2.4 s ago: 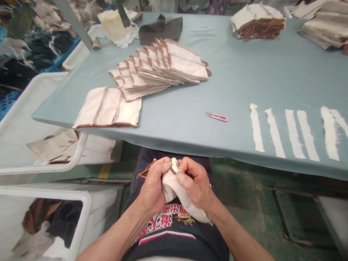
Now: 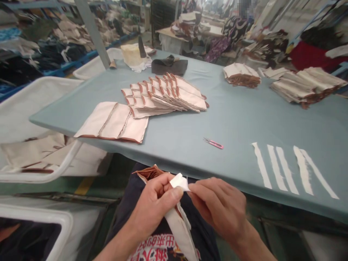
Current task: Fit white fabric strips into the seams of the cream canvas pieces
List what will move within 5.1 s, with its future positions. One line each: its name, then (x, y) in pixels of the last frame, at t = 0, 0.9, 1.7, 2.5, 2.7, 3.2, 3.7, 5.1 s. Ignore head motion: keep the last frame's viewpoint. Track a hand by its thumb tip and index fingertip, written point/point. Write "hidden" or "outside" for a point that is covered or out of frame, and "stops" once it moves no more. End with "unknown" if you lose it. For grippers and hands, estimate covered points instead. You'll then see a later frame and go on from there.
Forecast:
cream canvas piece with brown lining: (173, 214) (179, 222) (179, 222) (179, 222) (176, 219) (174, 218) (180, 218) (176, 192)
white fabric strip: (181, 183) (190, 197) (185, 214) (181, 197) (179, 194) (175, 192) (185, 193) (204, 203)
left hand: (184, 189)/(181, 194) (179, 185)/(176, 194) (180, 191)/(175, 203) (185, 189)/(175, 199) (181, 187)/(171, 198) (176, 184)/(168, 193) (175, 179)/(180, 194) (181, 190)/(186, 202)
right hand: (193, 191)/(189, 191) (191, 201)/(191, 196) (183, 196)/(189, 209) (185, 193)/(188, 209) (183, 189)/(184, 204) (179, 186)/(180, 200) (186, 188)/(189, 200) (195, 200)/(200, 210)

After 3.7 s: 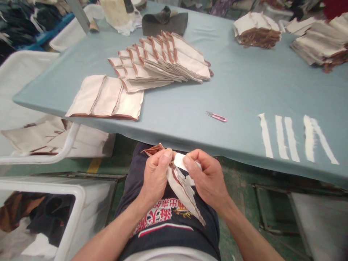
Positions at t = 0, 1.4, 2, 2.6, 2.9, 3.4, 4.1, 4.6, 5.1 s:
cream canvas piece with brown lining: (178, 184) (174, 162) (161, 160) (159, 162) (159, 164) (159, 165) (159, 167) (158, 164) (159, 164)
white fabric strip: (184, 163) (204, 171) (182, 165) (176, 161) (174, 162) (177, 162) stops
left hand: (172, 149)/(178, 164) (179, 161)/(184, 171) (173, 158)/(176, 170) (169, 160)/(174, 169) (168, 160)/(175, 169) (170, 161)/(177, 169) (169, 162)/(173, 171) (171, 162)/(170, 170) (171, 163)/(170, 170)
right hand: (184, 158)/(187, 169) (194, 168)/(199, 177) (184, 160)/(183, 170) (179, 157)/(177, 166) (178, 160)/(176, 165) (181, 160)/(180, 165) (178, 158)/(179, 167) (176, 159)/(176, 168) (174, 160)/(174, 167)

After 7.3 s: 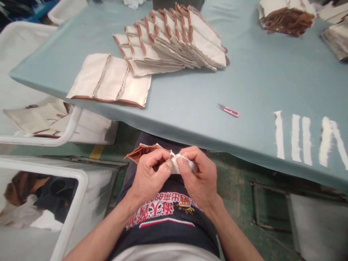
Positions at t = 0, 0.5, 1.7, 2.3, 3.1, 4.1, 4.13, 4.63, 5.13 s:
cream canvas piece with brown lining: (162, 159) (158, 156) (167, 168) (164, 173) (164, 170) (158, 168) stops
white fabric strip: (184, 162) (187, 165) (179, 173) (173, 176) (173, 176) (168, 182) stops
left hand: (172, 161)/(170, 171) (171, 163)/(173, 171) (168, 168)/(171, 177) (163, 169)/(167, 175) (165, 166)/(164, 179) (167, 167)/(160, 182) (167, 167)/(159, 183) (162, 163)/(159, 180) (163, 156)/(162, 169)
right hand: (181, 158)/(180, 167) (179, 159)/(181, 167) (175, 161)/(179, 168) (173, 163)/(175, 173) (173, 171)/(178, 182) (169, 174)/(174, 183) (168, 174)/(173, 184) (167, 172)/(172, 182) (164, 167)/(171, 176)

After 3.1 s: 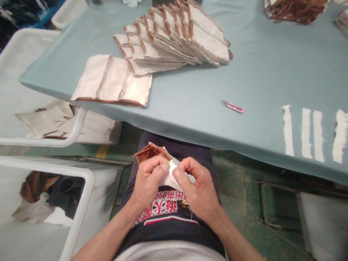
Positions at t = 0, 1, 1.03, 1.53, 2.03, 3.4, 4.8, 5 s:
white fabric strip: (175, 174) (170, 180) (170, 181) (170, 181) (171, 179) (165, 176) (169, 177) (168, 176)
left hand: (168, 164)/(167, 177) (169, 165)/(162, 180) (169, 165)/(161, 181) (165, 162)/(161, 178) (165, 154)/(165, 168) unknown
right hand: (176, 169)/(181, 180) (171, 172)/(176, 181) (171, 172)/(176, 182) (169, 171)/(174, 180) (166, 165)/(173, 174) (164, 178)/(174, 184) (167, 173)/(178, 185) (171, 170)/(180, 182)

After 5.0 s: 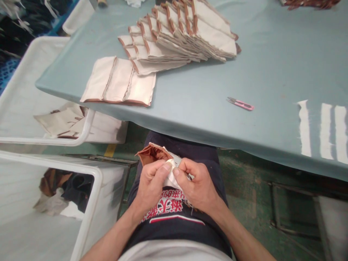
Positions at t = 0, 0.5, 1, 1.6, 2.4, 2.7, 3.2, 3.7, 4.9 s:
cream canvas piece with brown lining: (164, 165) (168, 162) (172, 165) (171, 167) (169, 170) (169, 170) (169, 172) (169, 173) (170, 165)
white fabric strip: (173, 175) (177, 174) (188, 171) (186, 181) (190, 186) (187, 194) (187, 195) (184, 194) (187, 177)
left hand: (172, 164)/(167, 182) (177, 159)/(167, 177) (161, 141)/(181, 165) (182, 165)/(176, 177) (182, 171)/(170, 188) (183, 179)/(173, 196) (185, 176)/(182, 190) (183, 174)/(182, 184) (181, 156)/(175, 169)
right hand: (175, 170)/(185, 182) (178, 166)/(186, 178) (184, 157)/(195, 171) (180, 166)/(190, 178) (180, 178)/(191, 192) (179, 185)/(187, 208) (183, 186)/(186, 211) (183, 185)/(186, 205) (186, 177)/(189, 193)

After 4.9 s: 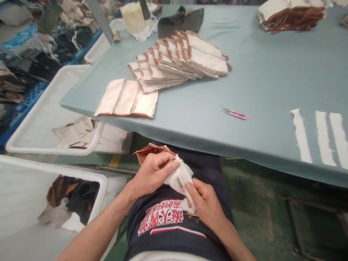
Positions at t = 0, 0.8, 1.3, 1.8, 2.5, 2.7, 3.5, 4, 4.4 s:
cream canvas piece with brown lining: (170, 171) (172, 179) (168, 179) (173, 181) (176, 180) (177, 180) (172, 190) (171, 191) (173, 183)
white fabric strip: (185, 183) (182, 186) (178, 189) (182, 193) (182, 190) (181, 193) (178, 215) (175, 216) (177, 209)
left hand: (178, 162)/(173, 173) (177, 166)/(166, 174) (176, 173)/(162, 173) (172, 165)/(168, 170) (175, 162)/(181, 163) (172, 167)/(182, 170) (173, 180)/(164, 188) (159, 190)/(168, 179) (191, 179)/(163, 186)
right hand: (185, 183)/(188, 200) (166, 174)/(178, 156) (168, 171)/(194, 173) (180, 165)/(193, 173) (180, 163)/(194, 170) (182, 161)/(192, 173) (182, 183)/(183, 195) (176, 185)/(184, 199) (180, 172)/(189, 184)

